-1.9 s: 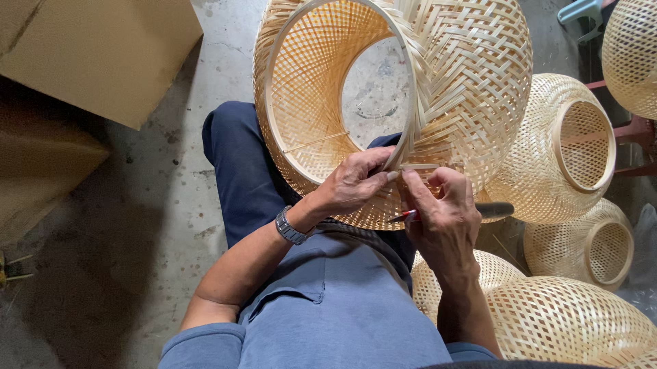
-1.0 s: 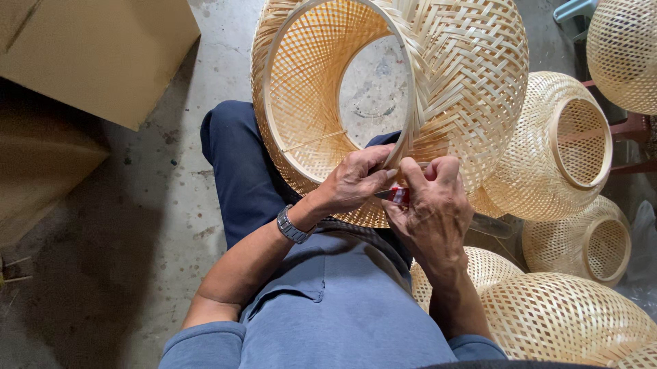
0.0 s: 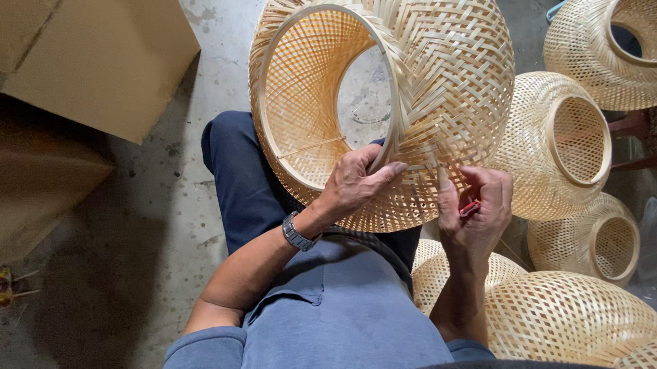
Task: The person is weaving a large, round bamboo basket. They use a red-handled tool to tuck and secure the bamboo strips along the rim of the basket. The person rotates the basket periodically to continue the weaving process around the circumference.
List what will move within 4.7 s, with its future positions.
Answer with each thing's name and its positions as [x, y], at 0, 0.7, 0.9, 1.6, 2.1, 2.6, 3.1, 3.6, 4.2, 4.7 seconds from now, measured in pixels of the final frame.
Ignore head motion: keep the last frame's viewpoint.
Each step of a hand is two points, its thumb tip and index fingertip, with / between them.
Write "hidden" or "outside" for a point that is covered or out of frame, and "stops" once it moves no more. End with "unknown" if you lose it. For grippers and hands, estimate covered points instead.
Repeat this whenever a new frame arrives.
large round woven bamboo basket: [382, 97] [381, 100] [382, 101] [368, 90] [385, 104] [386, 103] [382, 101] stops
red-handled weaving knife: [472, 208] [489, 209] [491, 209] [476, 205] [489, 224] [484, 208] [460, 211] [467, 207] [451, 209] [461, 218]
left hand: [402, 166]/[401, 168] [396, 166]/[397, 137] [393, 163]/[402, 154] [408, 143]/[414, 113] [404, 173]/[409, 156] [409, 177]/[413, 141] [403, 177]/[406, 151] [402, 175]/[412, 146] [402, 175]/[410, 157] [400, 171]/[408, 155]
right hand: [447, 178]/[464, 169] [459, 177]/[481, 169] [459, 178]/[487, 166] [446, 182]/[469, 169] [480, 205]/[499, 183] [470, 201]/[481, 174] [436, 208]/[445, 175] [429, 202]/[434, 171] [426, 200]/[428, 173] [423, 215]/[440, 177]

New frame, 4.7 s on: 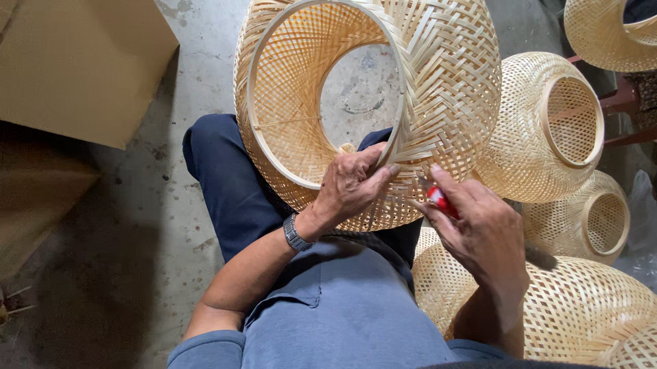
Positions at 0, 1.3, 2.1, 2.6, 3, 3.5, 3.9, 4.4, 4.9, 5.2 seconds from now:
red-handled weaving knife: [457, 210] [432, 195] [434, 191] [439, 183] [430, 185] [428, 189] [424, 186] [427, 191] [485, 167] [475, 174]
left hand: [394, 166]/[400, 149] [388, 180]/[396, 150] [383, 169]/[392, 152] [385, 170]/[387, 148] [383, 167]/[383, 154] [383, 166]/[381, 157] [381, 167]/[384, 144] [380, 169]/[387, 130] [390, 130]/[395, 136] [387, 129]/[389, 128]
right hand: [419, 209]/[434, 170] [412, 189]/[404, 163] [407, 186]/[406, 159] [412, 174]/[414, 157] [411, 170]/[406, 161] [406, 179]/[396, 162] [403, 176]/[394, 161] [405, 181]/[400, 165] [475, 149]/[465, 139] [470, 154]/[459, 133]

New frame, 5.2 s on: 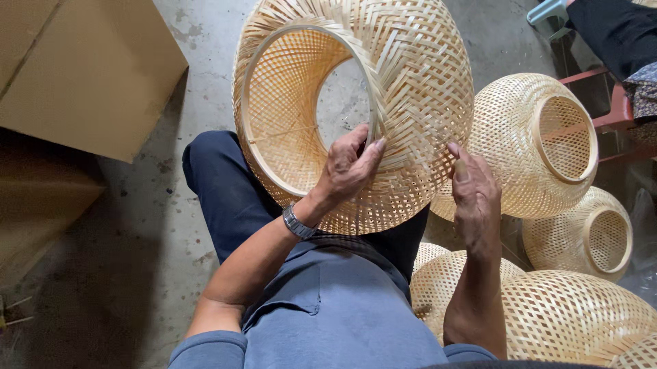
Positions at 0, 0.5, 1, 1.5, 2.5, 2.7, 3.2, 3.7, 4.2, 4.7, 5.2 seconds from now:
large round woven bamboo basket: [354, 108] [362, 110] [356, 110] [356, 111] [357, 110] [359, 111] [357, 111] [353, 111] [352, 106] [370, 126] [370, 126]
red-handled weaving knife: [468, 184] [459, 186] [456, 182] [454, 185] [450, 190] [434, 198] [423, 207] [449, 193] [456, 193] [459, 215] [453, 207]
left hand: [383, 141]/[385, 140] [393, 162]/[391, 135] [391, 165]/[393, 135] [388, 162]/[390, 135] [381, 160]/[389, 149] [383, 163]/[389, 139] [382, 163]/[387, 139] [382, 158]/[386, 149] [388, 144]/[396, 129] [381, 157]/[390, 156] [381, 162]/[403, 155]
right hand: [462, 164]/[453, 145] [429, 179]/[451, 137] [412, 171]/[411, 127] [416, 173]/[412, 143] [420, 193]/[432, 156] [401, 193]/[416, 151] [388, 203]/[408, 160] [420, 187]/[437, 148] [418, 178]/[459, 136] [425, 203]/[458, 168] [429, 197]/[448, 167]

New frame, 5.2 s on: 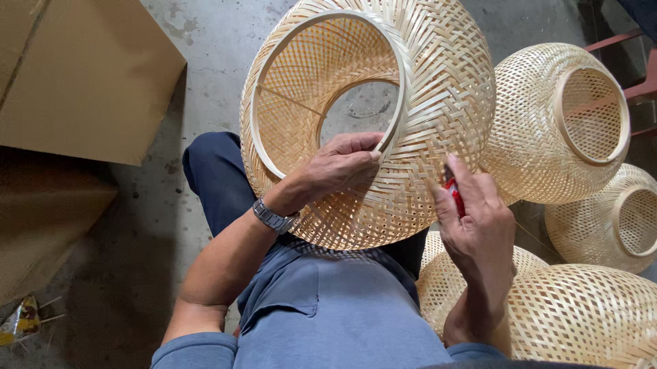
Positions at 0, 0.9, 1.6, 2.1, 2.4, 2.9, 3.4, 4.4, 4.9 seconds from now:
red-handled weaving knife: [457, 199] [479, 197] [441, 207] [450, 203] [448, 204] [445, 198] [445, 197] [467, 206] [451, 220]
left hand: [380, 153]/[404, 145] [379, 166]/[399, 152] [379, 170]/[398, 146] [379, 166]/[395, 148] [378, 165]/[396, 145] [377, 166]/[397, 145] [378, 165]/[396, 142] [376, 163]/[373, 133] [390, 164]/[382, 148]
right hand: [431, 189]/[451, 156] [454, 176]/[472, 152] [415, 200]/[426, 161] [425, 192]/[437, 178] [420, 192]/[430, 179] [413, 184]/[421, 172] [421, 175]/[423, 168] [459, 178]/[457, 173] [450, 194]/[437, 183]

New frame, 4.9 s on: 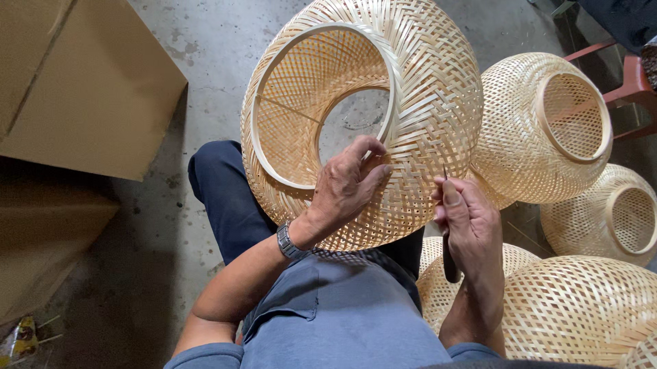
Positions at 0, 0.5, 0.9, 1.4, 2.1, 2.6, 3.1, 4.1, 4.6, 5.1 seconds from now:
red-handled weaving knife: [449, 217] [445, 202] [420, 209] [424, 196] [450, 199] [496, 186] [468, 193] [458, 199] [453, 194] [457, 193]
left hand: [387, 166]/[378, 151] [367, 163]/[371, 128] [369, 156]/[381, 137] [369, 159]/[380, 131] [395, 159]/[376, 152] [391, 158]/[372, 154] [373, 154]/[381, 147] [375, 155]/[381, 147] [377, 148]/[385, 146] [376, 155]/[384, 147]
right hand: [446, 192]/[433, 182] [422, 197]/[432, 160] [386, 198]/[398, 148] [395, 186]/[396, 153] [425, 182]/[426, 156] [501, 155]/[503, 122] [440, 186]/[454, 155] [436, 181]/[440, 164] [428, 182]/[428, 166] [428, 184]/[432, 163]

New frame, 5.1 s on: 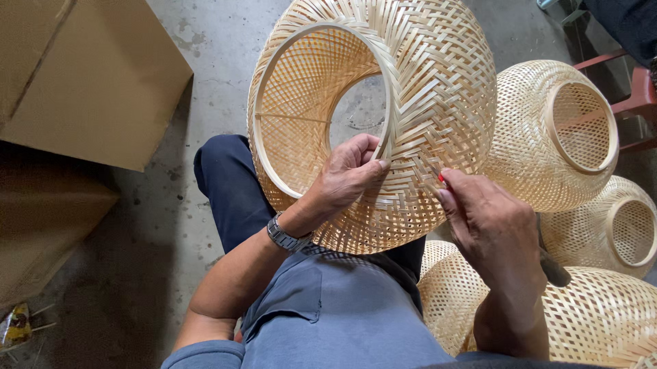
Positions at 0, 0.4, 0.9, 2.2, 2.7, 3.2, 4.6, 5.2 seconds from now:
red-handled weaving knife: [468, 203] [467, 202] [458, 200] [433, 208] [452, 206] [455, 196] [508, 185] [484, 200]
right hand: [439, 192]/[443, 171] [439, 187]/[443, 173] [421, 195]/[430, 164] [406, 198]/[405, 160] [422, 188]/[419, 167] [420, 187]/[416, 159] [493, 164]/[498, 134] [466, 185]/[468, 152]

